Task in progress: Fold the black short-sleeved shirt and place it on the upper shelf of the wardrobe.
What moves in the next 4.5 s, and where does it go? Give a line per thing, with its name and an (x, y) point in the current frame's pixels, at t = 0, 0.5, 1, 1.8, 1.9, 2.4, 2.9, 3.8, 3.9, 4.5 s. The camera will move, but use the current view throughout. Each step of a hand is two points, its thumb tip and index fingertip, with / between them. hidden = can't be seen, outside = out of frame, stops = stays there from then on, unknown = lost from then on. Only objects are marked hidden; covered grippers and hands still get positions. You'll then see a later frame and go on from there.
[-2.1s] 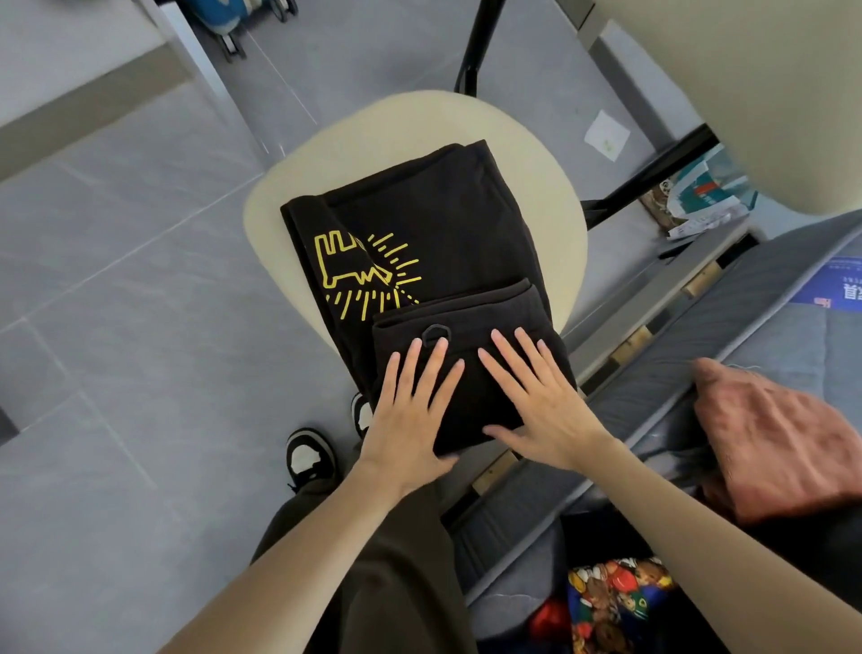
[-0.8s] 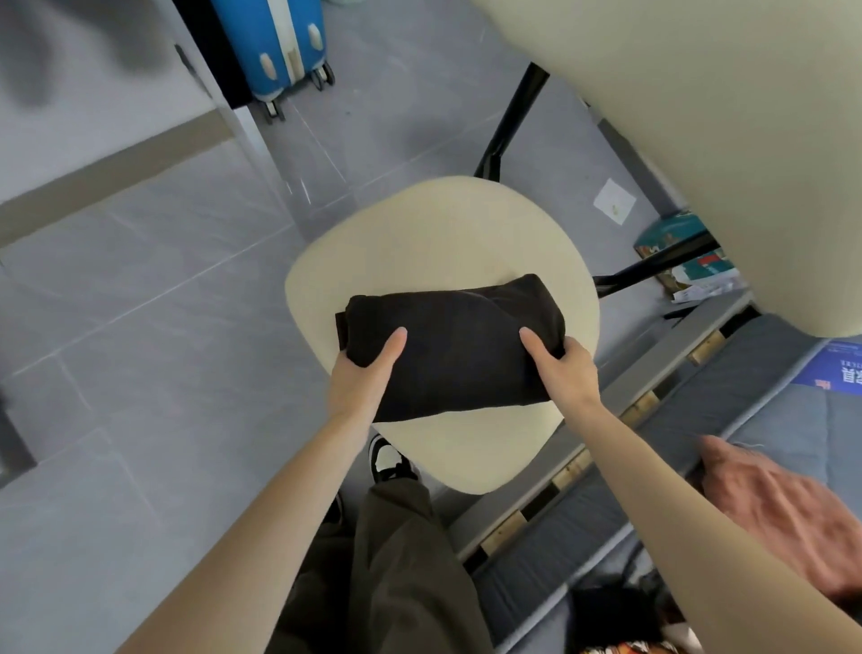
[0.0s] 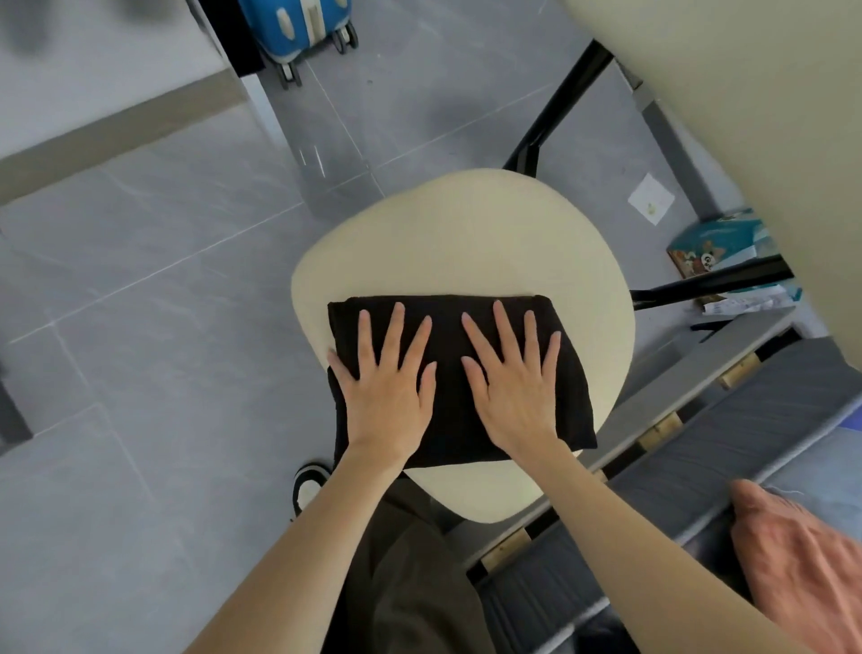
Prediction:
left hand: (429, 364)/(421, 316) (402, 363)/(370, 323) (387, 348)/(345, 313) unknown
right hand: (470, 355)/(473, 312) (518, 349)/(553, 317) (507, 344)/(549, 303) unknown

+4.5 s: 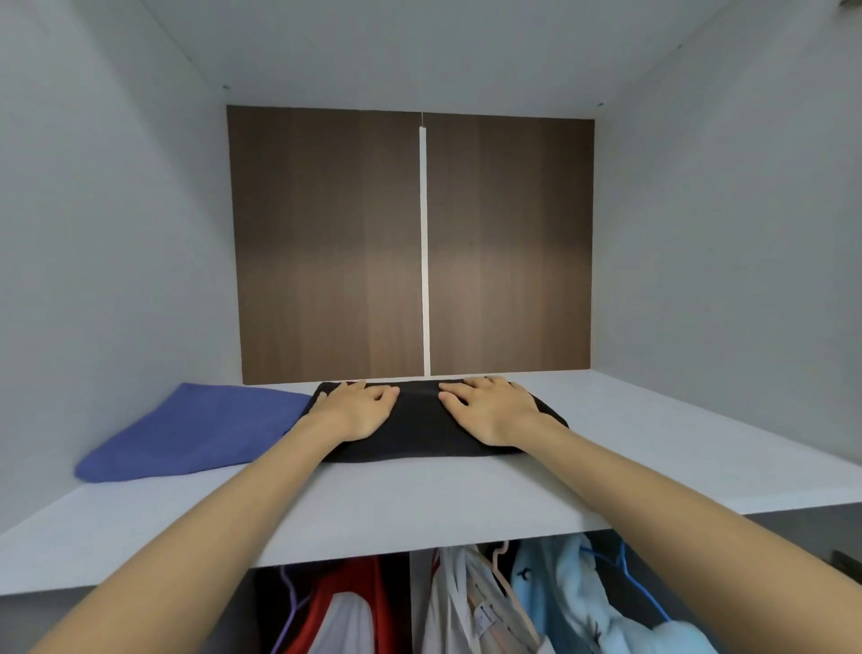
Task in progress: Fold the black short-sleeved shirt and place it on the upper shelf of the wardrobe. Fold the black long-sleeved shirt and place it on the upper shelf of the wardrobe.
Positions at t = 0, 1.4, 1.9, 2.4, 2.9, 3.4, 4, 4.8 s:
black short-sleeved shirt with yellow print: (422, 419) (464, 567) (464, 567) hidden hidden hidden hidden hidden

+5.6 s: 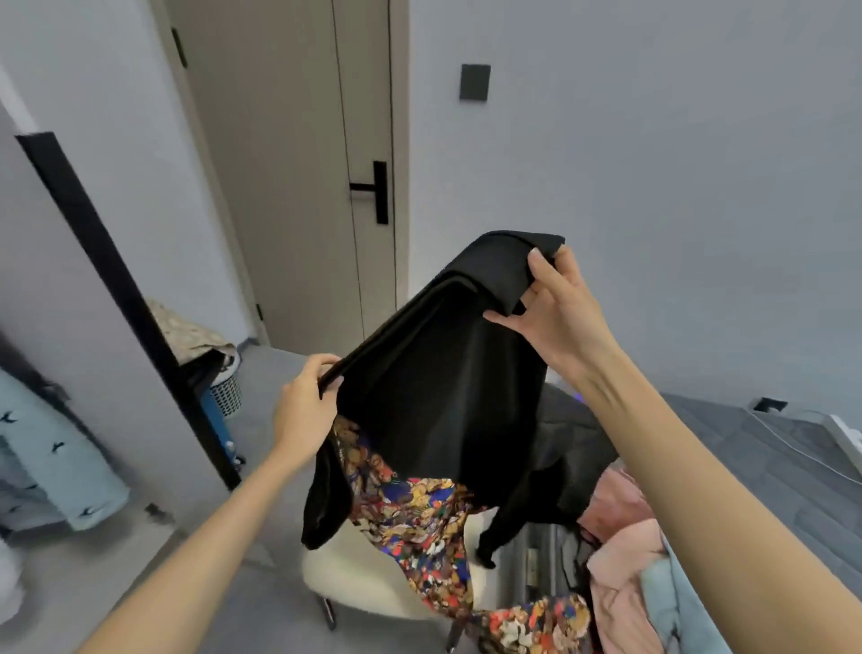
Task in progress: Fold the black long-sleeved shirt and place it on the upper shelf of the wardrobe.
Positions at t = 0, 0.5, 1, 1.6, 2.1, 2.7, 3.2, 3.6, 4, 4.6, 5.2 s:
black long-sleeved shirt with teddy-bear sleeve: (444, 411) (329, 431) (340, 489) (393, 421) (388, 458) (384, 492) (384, 502) (386, 514) (389, 510) (393, 512) (385, 510)
left hand: (337, 377)/(339, 361) (213, 278)/(225, 270) (270, 323)/(274, 312) (354, 328)/(355, 331) (357, 374)/(359, 373) (383, 506)/(382, 492) (451, 569)/(419, 558) (414, 583)/(406, 580) (390, 525)/(388, 531) (340, 545)/(300, 542) (317, 584)/(297, 566)
right hand: (522, 255)/(521, 249) (536, 287)/(532, 305) (501, 344)/(504, 356) (473, 351)/(476, 358) (435, 400)/(443, 395) (463, 524)/(443, 506) (434, 517)/(436, 516) (439, 510)/(440, 509) (443, 493)/(445, 496) (429, 586)/(423, 547) (470, 571)/(449, 556)

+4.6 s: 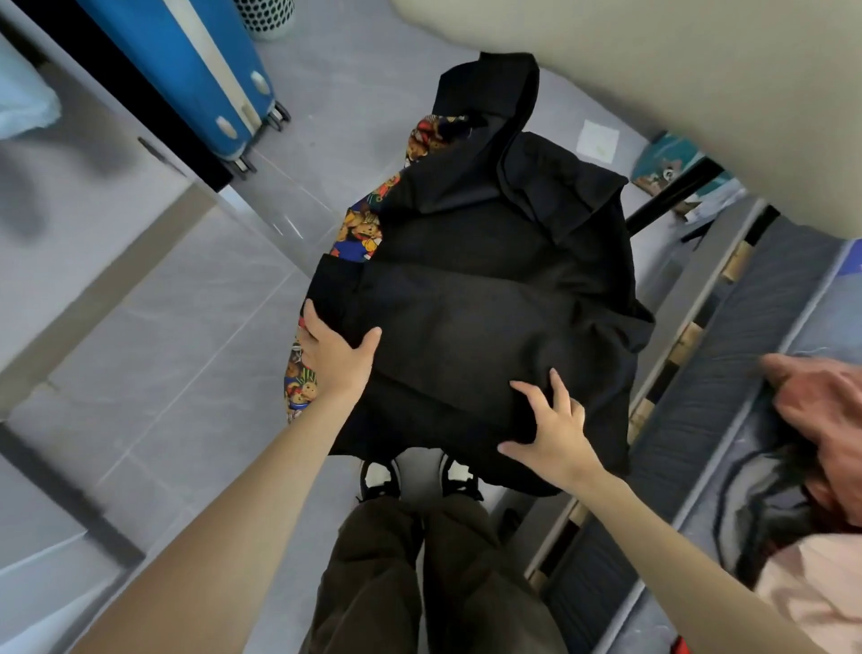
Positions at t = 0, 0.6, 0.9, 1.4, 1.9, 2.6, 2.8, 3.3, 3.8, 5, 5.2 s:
black long-sleeved shirt with teddy-bear sleeve: (478, 303) (468, 298) (472, 305) (469, 300) (483, 296) (489, 298) (489, 298) (506, 291) (483, 299) (400, 308) (381, 320)
left hand: (375, 329)/(311, 298) (322, 384)/(293, 344) (345, 431)/(308, 384) (516, 389)/(520, 344) (559, 338)/(560, 300) (342, 398)/(344, 380) (279, 425)/(279, 408) (217, 403)/(221, 382) (267, 386)/(246, 332) (163, 389)/(128, 361) (49, 372)/(54, 367)
right hand: (502, 447)/(512, 382) (580, 463)/(552, 422) (557, 472)/(549, 431) (593, 362)/(626, 363) (671, 310)/(679, 293) (467, 384)/(455, 359) (372, 394)/(359, 373) (311, 340)/(305, 311) (306, 332)/(295, 333) (125, 314)/(145, 315) (85, 310)/(79, 314)

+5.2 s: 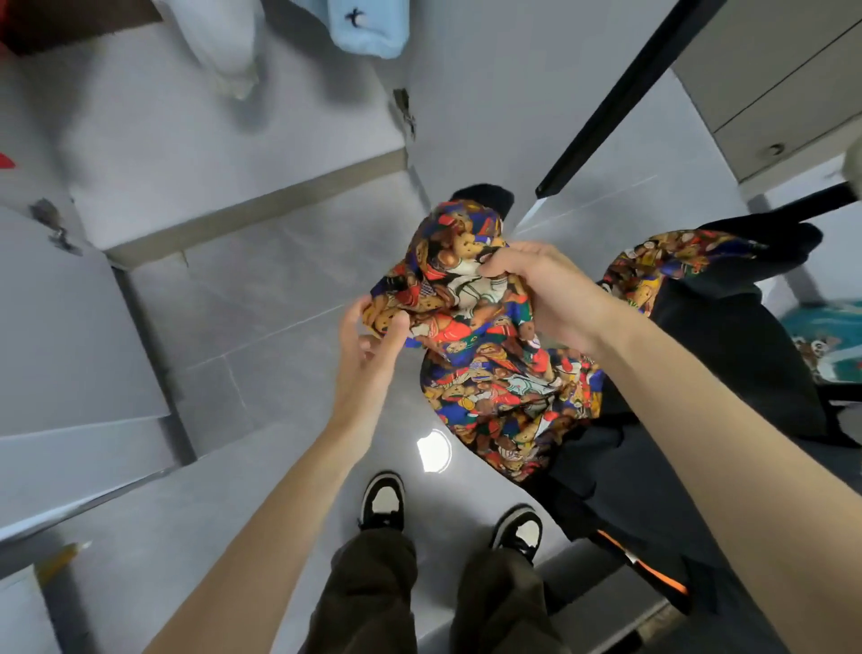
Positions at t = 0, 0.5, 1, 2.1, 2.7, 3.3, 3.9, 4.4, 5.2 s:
black long-sleeved shirt with teddy-bear sleeve: (680, 398) (681, 421) (734, 466) (705, 421) (710, 422) (713, 429) (769, 461) (788, 479) (819, 477)
left hand: (406, 308)/(382, 297) (362, 235)/(355, 227) (702, 401)/(712, 324) (725, 523)/(738, 476) (588, 581)/(669, 519) (620, 591)/(672, 500) (719, 614)/(717, 507) (678, 576)/(710, 510) (735, 453)/(720, 470)
right hand: (478, 274)/(463, 273) (496, 257)/(483, 246) outside/(795, 263) (856, 569)/outside (711, 619)/(752, 548) (816, 583)/(793, 558) outside outside outside

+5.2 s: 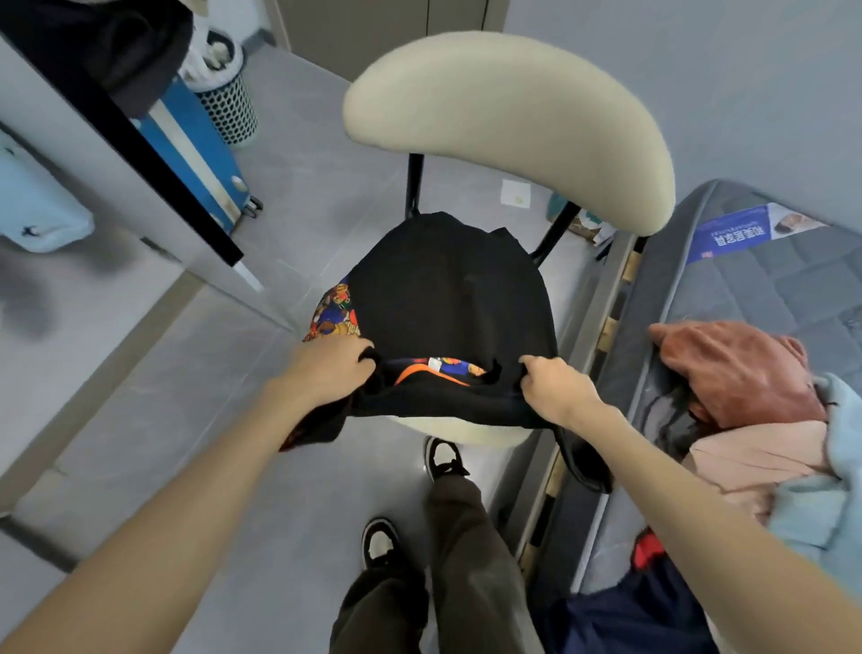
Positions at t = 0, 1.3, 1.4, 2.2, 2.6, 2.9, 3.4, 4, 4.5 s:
black long-sleeved shirt with teddy-bear sleeve: (444, 330) (426, 303) (419, 303) (417, 308) (417, 308) (417, 308) (435, 351) (447, 353) (428, 332)
left hand: (367, 354)/(366, 369) (313, 279)/(317, 304) (298, 300)/(299, 325) (361, 314)/(348, 289) (352, 414)/(389, 357) (326, 389)/(380, 351) (337, 420)/(383, 392) (352, 334)/(351, 315) (404, 326)/(408, 297)
right hand: (528, 371)/(517, 360) (463, 270)/(487, 282) (456, 266)/(480, 280) (470, 321)/(487, 286) (463, 400)/(444, 351) (505, 378)/(450, 343) (503, 404)/(473, 395) (523, 348)/(512, 333) (444, 327)/(444, 296)

